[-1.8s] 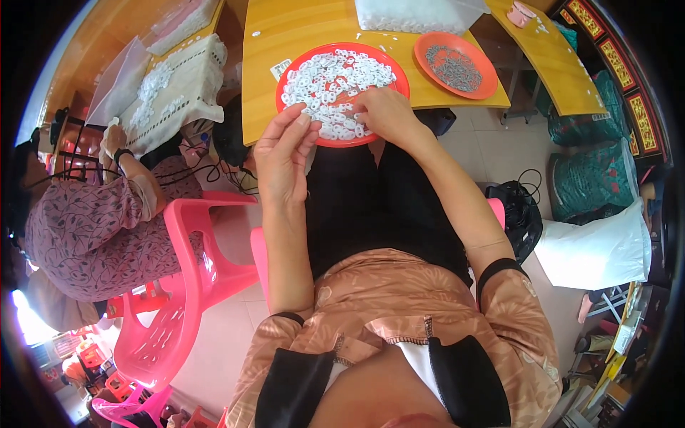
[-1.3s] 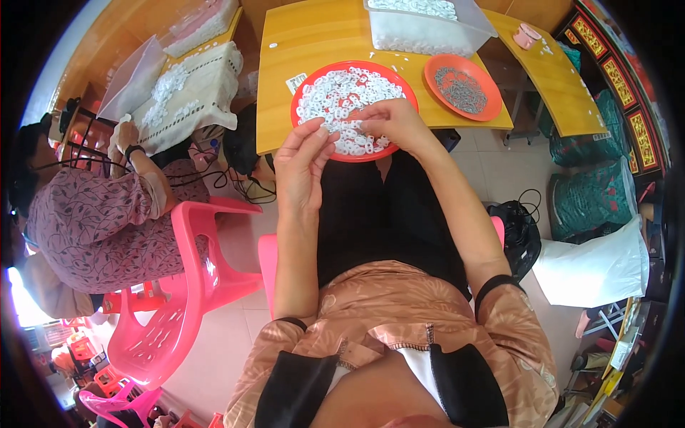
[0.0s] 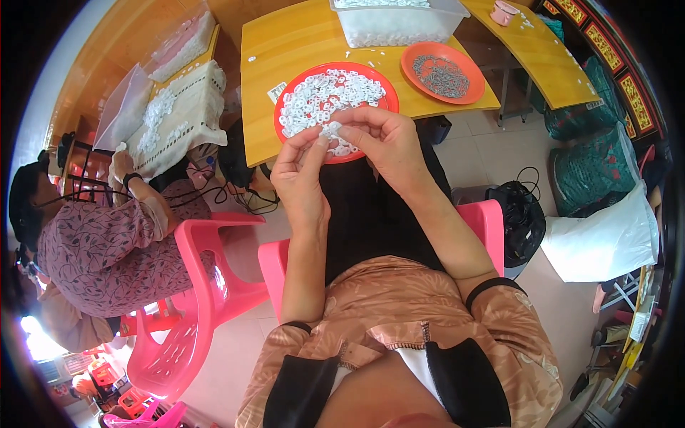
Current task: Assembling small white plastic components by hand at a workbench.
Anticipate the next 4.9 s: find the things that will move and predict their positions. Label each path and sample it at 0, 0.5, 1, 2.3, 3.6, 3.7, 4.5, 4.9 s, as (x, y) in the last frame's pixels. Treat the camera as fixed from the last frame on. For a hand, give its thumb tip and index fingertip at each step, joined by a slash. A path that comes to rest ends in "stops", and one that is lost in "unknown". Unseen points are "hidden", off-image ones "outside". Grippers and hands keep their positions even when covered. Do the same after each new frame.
small white plastic shell: (326, 133) (332, 132) (337, 131) (340, 131) (338, 131) (338, 131) (332, 131) (333, 135)
left hand: (323, 139)/(316, 129) (330, 141)/(324, 132) (339, 141)/(331, 133) (340, 142)/(337, 128) (336, 141)/(332, 128) (337, 141)/(333, 128) (333, 139)/(329, 128) (333, 142)/(332, 133)
right hand: (346, 132)/(341, 121) (351, 131)/(344, 122) (356, 130)/(347, 123) (355, 133)/(368, 123) (350, 127)/(344, 130) (351, 127)/(344, 130) (348, 132)/(348, 136) (349, 135)/(350, 136)

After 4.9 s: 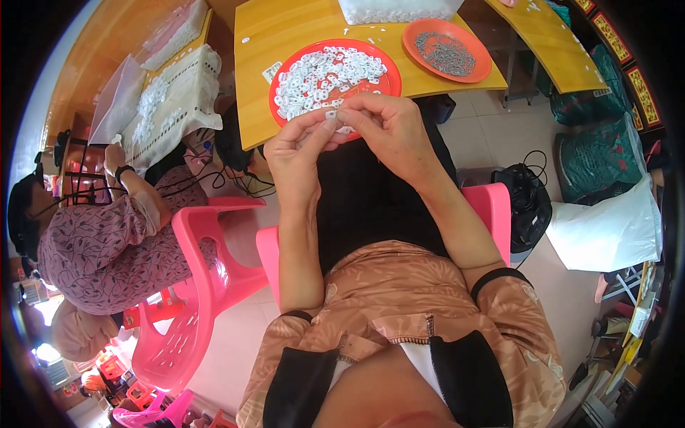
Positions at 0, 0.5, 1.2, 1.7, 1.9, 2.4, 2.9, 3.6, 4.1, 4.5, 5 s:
small white plastic shell: (331, 114) (317, 110) (303, 124) (263, 138) (264, 139) (266, 141) (268, 144) (317, 150) (318, 148) (318, 159) (328, 176)
small white plastic cover: hidden (374, 117) (325, 112) (287, 154) (291, 157) (298, 164) (304, 170) (326, 148) (324, 151) (325, 158) (330, 174)
left hand: (331, 122)/(330, 112) (316, 116)/(314, 106) (292, 136)/(297, 117) (255, 148)/(257, 131) (258, 135)/(263, 122) (252, 150)/(257, 135) (262, 155)/(261, 135) (312, 166)/(307, 148) (318, 167)/(310, 151) (321, 169)/(309, 148) (343, 189)/(338, 149)
right hand: (349, 114)/(349, 115) (367, 95)/(353, 94) (339, 109)/(310, 106) (317, 155)/(305, 142) (306, 193)/(291, 194) (289, 188)/(282, 174) (315, 167)/(300, 153) (345, 142)/(322, 125) (336, 153)/(321, 133) (342, 157)/(328, 142) (349, 168)/(362, 142)

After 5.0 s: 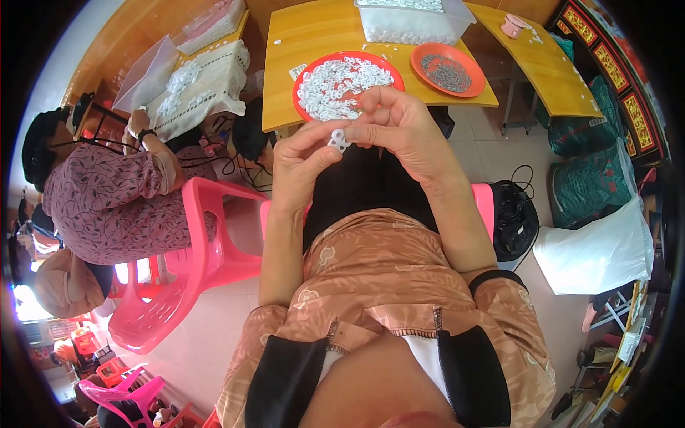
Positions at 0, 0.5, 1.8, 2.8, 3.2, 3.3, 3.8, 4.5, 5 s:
small white plastic shell: (337, 140) (329, 130) (331, 131) (339, 122) (351, 131) (353, 133) (359, 146) hidden hidden
small white plastic cover: (339, 139) (330, 130) (332, 131) (339, 122) (351, 131) (353, 133) (359, 146) hidden hidden
left hand: (347, 155)/(347, 125) (335, 137)/(333, 118) (318, 133)/(333, 118) (346, 129)/(346, 112) (356, 135)/(358, 122) (358, 138)/(361, 127) (357, 144)/(367, 145) (375, 163)/(386, 166) (365, 157)/(379, 162)
right hand: (354, 131)/(367, 115) (345, 124)/(343, 135) (332, 147)/(341, 132) (351, 123)/(340, 128) (359, 125)/(354, 139) (361, 129)/(357, 144) (365, 137)/(367, 151) (337, 128)/(348, 142) (367, 136)/(374, 157)

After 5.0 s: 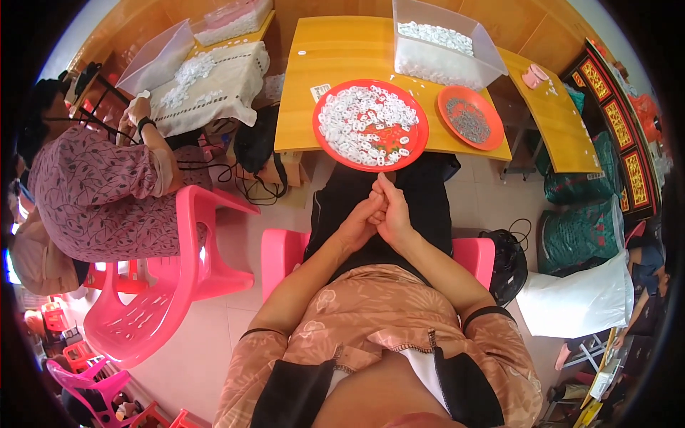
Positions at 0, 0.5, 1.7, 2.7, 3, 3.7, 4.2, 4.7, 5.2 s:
right hand: (385, 175)/(389, 197) (391, 179)/(382, 188) (411, 112)/(413, 109) (415, 121)/(418, 109) (416, 125)/(419, 111) (423, 138)/(422, 121) (422, 132)/(421, 119) (419, 129)/(423, 113) (416, 122)/(419, 122)

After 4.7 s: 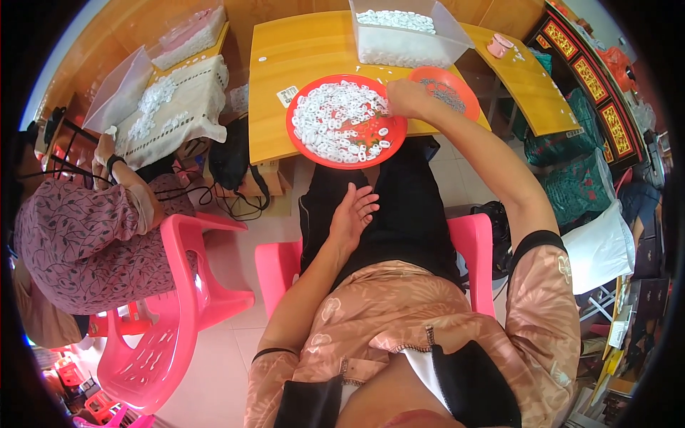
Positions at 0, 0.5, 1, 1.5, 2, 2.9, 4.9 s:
tiny metal spring: hidden hidden hidden (385, 104) (393, 102) (396, 111) (415, 97)
right hand: (395, 116)/(397, 100) (392, 110)/(394, 109) (381, 121)/(386, 114) (389, 108)/(393, 111) (400, 103)/(399, 102) (402, 114)/(401, 113) (423, 102)/(414, 101)

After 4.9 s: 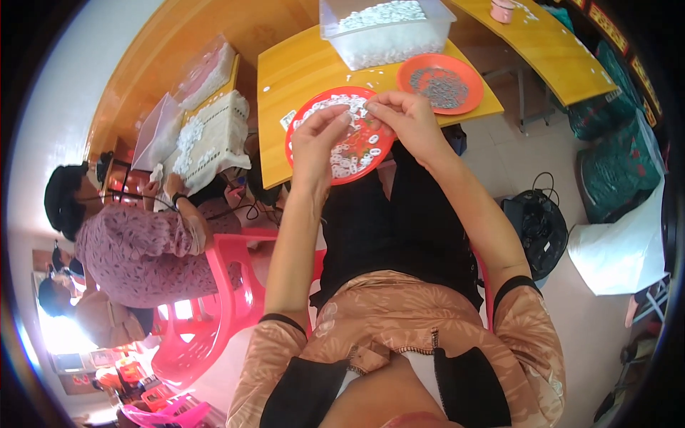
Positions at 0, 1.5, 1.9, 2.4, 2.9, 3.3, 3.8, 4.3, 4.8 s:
small white plastic shell: (350, 110) (321, 149) (323, 161) (325, 170) (325, 179) (325, 177) (301, 161) (295, 160) (300, 164)
tiny metal spring: (366, 105) (324, 149) (322, 157) (327, 167) (322, 177) hidden hidden hidden hidden
small white plastic cover: hidden hidden hidden hidden hidden hidden hidden (375, 137) (318, 159)
left hand: (350, 119)/(350, 111) (320, 159)/(315, 146) (322, 171)/(319, 160) (324, 177)/(324, 165) (325, 186)/(323, 172) (327, 185)/(325, 175) (300, 169)/(297, 158) (295, 167)/(293, 157) (302, 172)/(298, 160)
right hand: (373, 107)/(369, 108) (333, 153)/(327, 152) (333, 159)/(329, 156) (334, 169)/(333, 171) (332, 176)/(328, 175) (334, 177)/(335, 177) (366, 119)/(363, 119) (382, 132)/(382, 130) (334, 158)/(326, 150)

